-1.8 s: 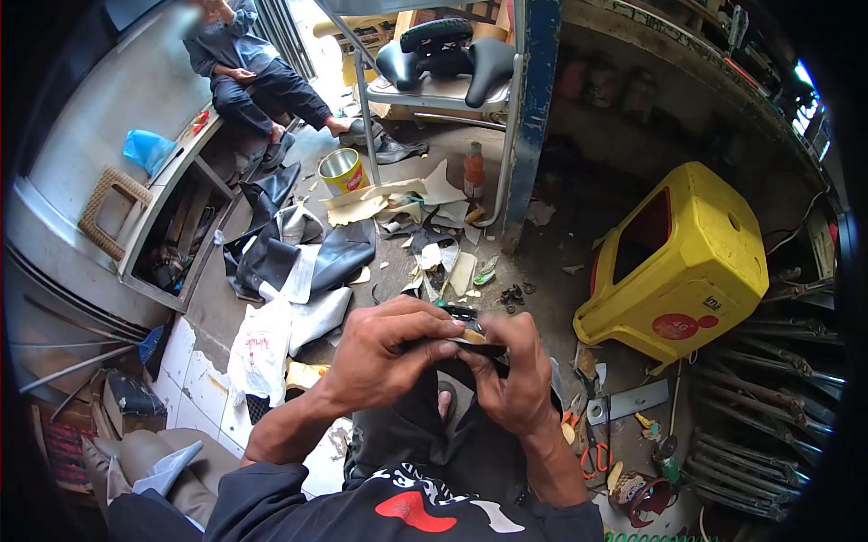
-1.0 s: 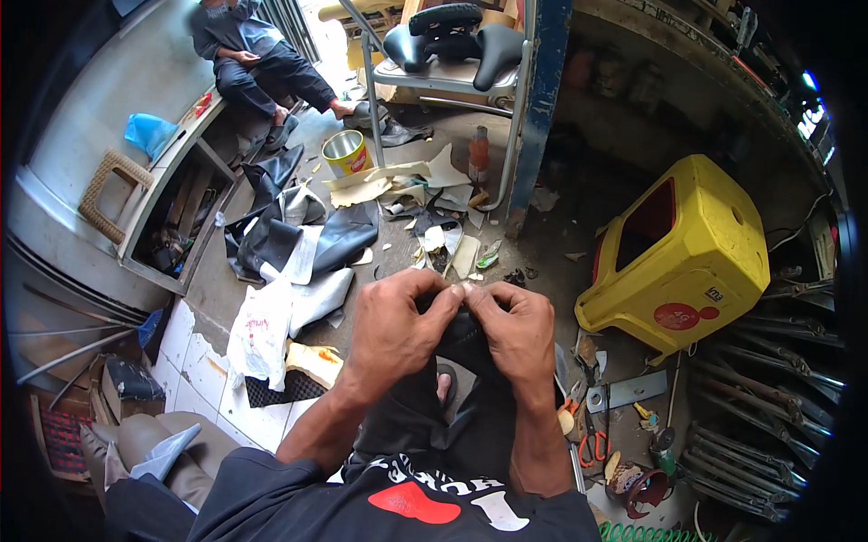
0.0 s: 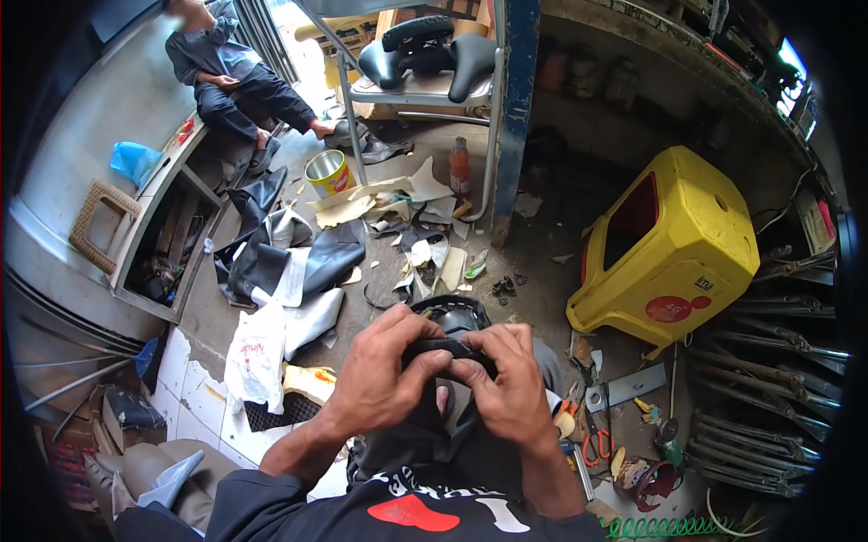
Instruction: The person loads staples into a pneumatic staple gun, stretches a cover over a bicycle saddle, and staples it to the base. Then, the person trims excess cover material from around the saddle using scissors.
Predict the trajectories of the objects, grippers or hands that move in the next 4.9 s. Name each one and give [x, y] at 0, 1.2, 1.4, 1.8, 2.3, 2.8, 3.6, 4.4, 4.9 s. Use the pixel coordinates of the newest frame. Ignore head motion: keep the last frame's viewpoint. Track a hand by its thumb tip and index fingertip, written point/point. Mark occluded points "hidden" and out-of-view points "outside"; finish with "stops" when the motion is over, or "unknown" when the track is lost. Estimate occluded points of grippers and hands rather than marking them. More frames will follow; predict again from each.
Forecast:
black bicycle saddle with patterned cover: [448, 336] [511, 322] [516, 322] [520, 330] [482, 308] [497, 339] [469, 340] [474, 329] [495, 341]
blue pneumatic staple gun: [575, 461] [608, 421] [602, 409] [586, 394] [612, 417] [568, 431] [562, 435] [546, 432] [564, 440]
left hand: [441, 361]/[431, 338] [506, 380]/[518, 370] [510, 383]/[522, 374] [505, 395]/[512, 381] [510, 378]/[508, 355] [534, 365]/[545, 334] [525, 367]/[526, 355] [496, 401]/[500, 377] [497, 308]/[479, 278]
right hand: [453, 365]/[462, 342] [588, 436]/[593, 431] [592, 425]/[597, 405] [580, 411]/[582, 398] [591, 435]/[597, 432] [563, 451]/[574, 436] [578, 451]/[576, 395] [572, 447]/[570, 404] [575, 461]/[580, 407]

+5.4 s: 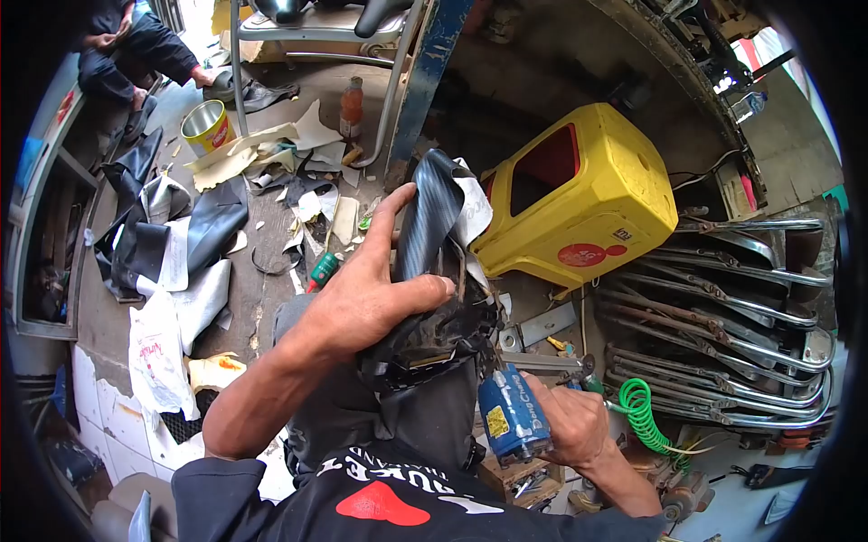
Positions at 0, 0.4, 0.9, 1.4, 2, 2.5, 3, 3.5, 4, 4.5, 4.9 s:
black bicycle saddle with patterned cover: [431, 285] [445, 282] [437, 279] [443, 273] [445, 280] [454, 277] [441, 286] [432, 283] [430, 266] [484, 225] [508, 236]
blue pneumatic staple gun: [514, 409] [510, 396] [523, 402] [506, 392] [530, 407] [507, 394] [525, 403] [566, 408] [509, 394] [554, 421] [554, 421]
left hand: [449, 287]/[407, 194] [462, 297]/[419, 196] [441, 294]/[396, 201] [452, 304]/[409, 204] [445, 297]/[403, 204] [463, 328]/[425, 219] [434, 315]/[401, 207] [418, 293]/[378, 199] [367, 266]/[382, 183] [442, 234]/[450, 202] [478, 289]/[471, 220]
right hand: [521, 421]/[526, 372] [528, 413]/[532, 364] [517, 423]/[536, 369] [513, 419]/[522, 368] [513, 433]/[537, 380] [510, 425]/[524, 375] [516, 427]/[526, 389] [551, 427]/[560, 403] [505, 403]/[528, 388] [479, 321]/[537, 263] [447, 333]/[470, 296]

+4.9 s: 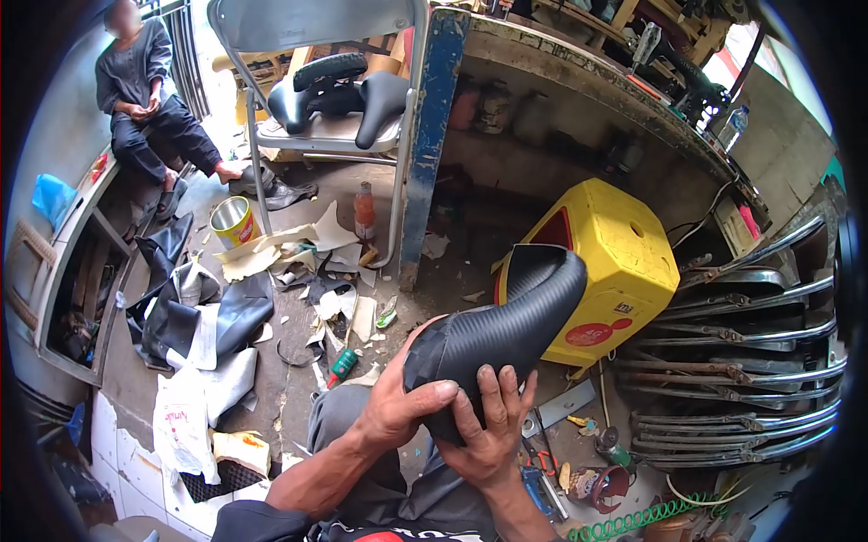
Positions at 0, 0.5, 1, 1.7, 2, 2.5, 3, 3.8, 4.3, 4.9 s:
black bicycle saddle with patterned cover: [486, 339] [466, 400] [440, 400] [429, 399] [419, 401] [402, 404] [400, 399] [402, 402] [409, 395] [422, 399]
left hand: [450, 390]/[455, 326] [432, 458]/[465, 424] [447, 448]/[448, 406] [435, 445]/[435, 430] [422, 446]/[431, 440] [406, 443]/[412, 410] [403, 428]/[404, 418] [403, 449]/[413, 425] [399, 445]/[420, 420] [412, 437]/[417, 407]
right hand: [441, 424]/[452, 393] [479, 437]/[505, 392] [474, 432]/[477, 416] [452, 436]/[460, 426] [449, 439]/[453, 427] [430, 436]/[423, 421] [432, 423]/[427, 413] [424, 414]/[425, 403] [434, 409]/[435, 397] [431, 438]/[438, 423]

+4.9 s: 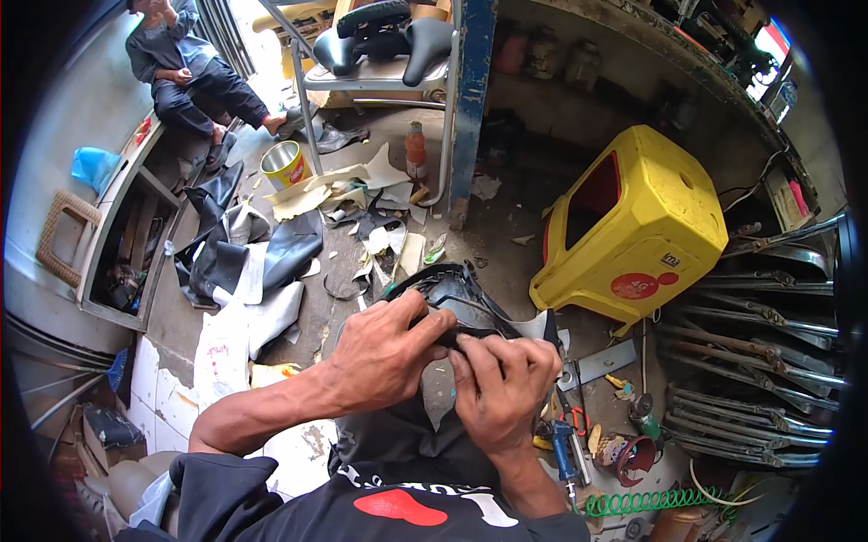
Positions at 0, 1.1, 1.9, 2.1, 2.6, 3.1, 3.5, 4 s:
black bicycle saddle with patterned cover: [454, 314] [446, 314] [436, 309] [436, 310] [433, 308] [429, 306] [432, 305] [447, 300]
left hand: [441, 355]/[448, 321] [438, 351]/[433, 305] [428, 362]/[425, 337] [424, 364]/[419, 341] [419, 380]/[429, 337] [420, 373]/[427, 340] [424, 375]/[434, 343] [438, 379]/[456, 352]
right hand: [460, 357]/[468, 340] [461, 345]/[465, 333] [454, 359]/[455, 342] [455, 359]/[455, 342] [454, 360]/[454, 340] [452, 359]/[452, 339] [453, 362]/[452, 342] [481, 361]/[479, 341]

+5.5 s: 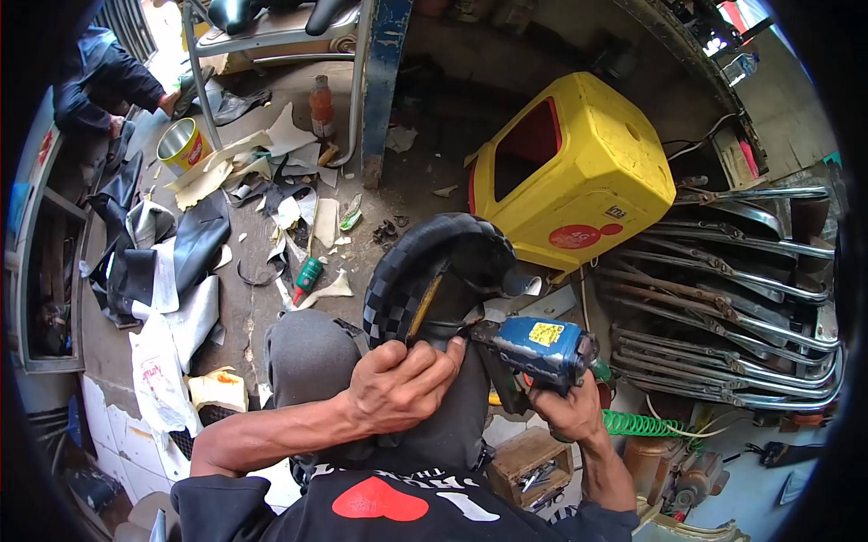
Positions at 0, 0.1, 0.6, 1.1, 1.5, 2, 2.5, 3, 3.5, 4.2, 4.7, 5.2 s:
black bicycle saddle with patterned cover: [437, 285] [437, 283] [432, 276] [439, 285] [443, 292] [441, 292] [440, 299] [445, 307] [446, 307] [368, 349] [381, 319] [369, 319]
blue pneumatic staple gun: [537, 350] [537, 345] [528, 334] [540, 351] [533, 342] [537, 357] [530, 348] [537, 359] [542, 402] [490, 336] [470, 348] [462, 342]
left hand: [432, 376]/[454, 339] [432, 377]/[452, 339] [429, 371]/[450, 335] [430, 377]/[453, 344] [428, 378]/[450, 349] [424, 378]/[454, 349] [429, 378]/[448, 353] [433, 393]/[450, 378] [438, 388]/[452, 376] [415, 446]/[434, 415] [412, 385]/[407, 375] [393, 371]/[400, 364]
right hand: [539, 396]/[530, 372] [533, 392]/[524, 370] [540, 378]/[527, 351] [549, 401]/[535, 363] [550, 391]/[533, 366] [550, 408]/[538, 382] [547, 398]/[542, 388] [551, 412]/[540, 392] [533, 448]/[536, 412] [440, 385]/[496, 328] [429, 392]/[490, 334] [420, 391]/[469, 336]

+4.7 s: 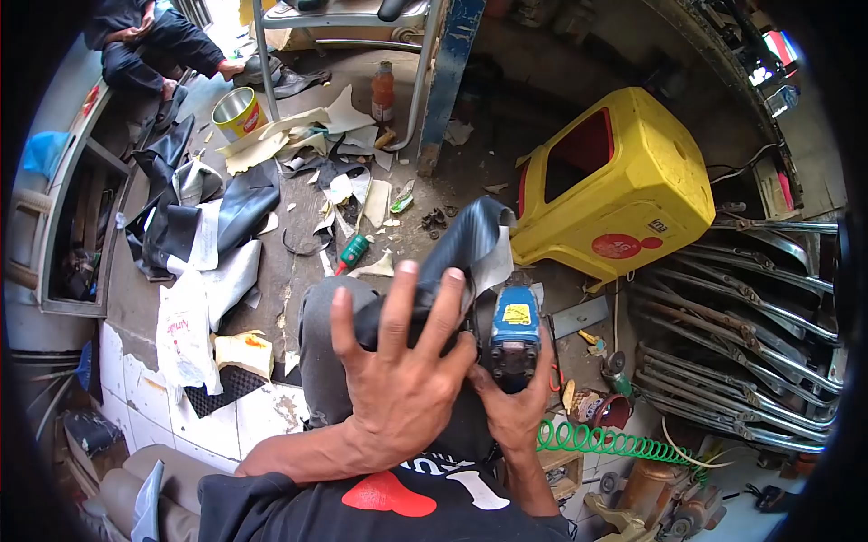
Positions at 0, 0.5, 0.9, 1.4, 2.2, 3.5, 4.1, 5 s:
black bicycle saddle with patterned cover: [434, 291] [421, 292] [396, 291] [397, 291] [408, 282] [420, 282] [403, 291] [482, 279]
blue pneumatic staple gun: [514, 332] [506, 326] [529, 375] [487, 392] [469, 387] [480, 397] [546, 363] hidden
left hand: [457, 358]/[454, 347] [438, 343]/[446, 337] [423, 333]/[425, 323] [422, 335]/[424, 325] [377, 357]/[372, 379] [414, 364]/[399, 390] [366, 279]/[358, 233] [418, 256]/[436, 246]
right hand: [468, 370]/[534, 321] [459, 368]/[512, 322] [499, 400]/[527, 360] [514, 410]/[498, 361] [527, 393]/[509, 363] [526, 427]/[508, 374] [549, 397]/[563, 381] [576, 243]/[558, 197]

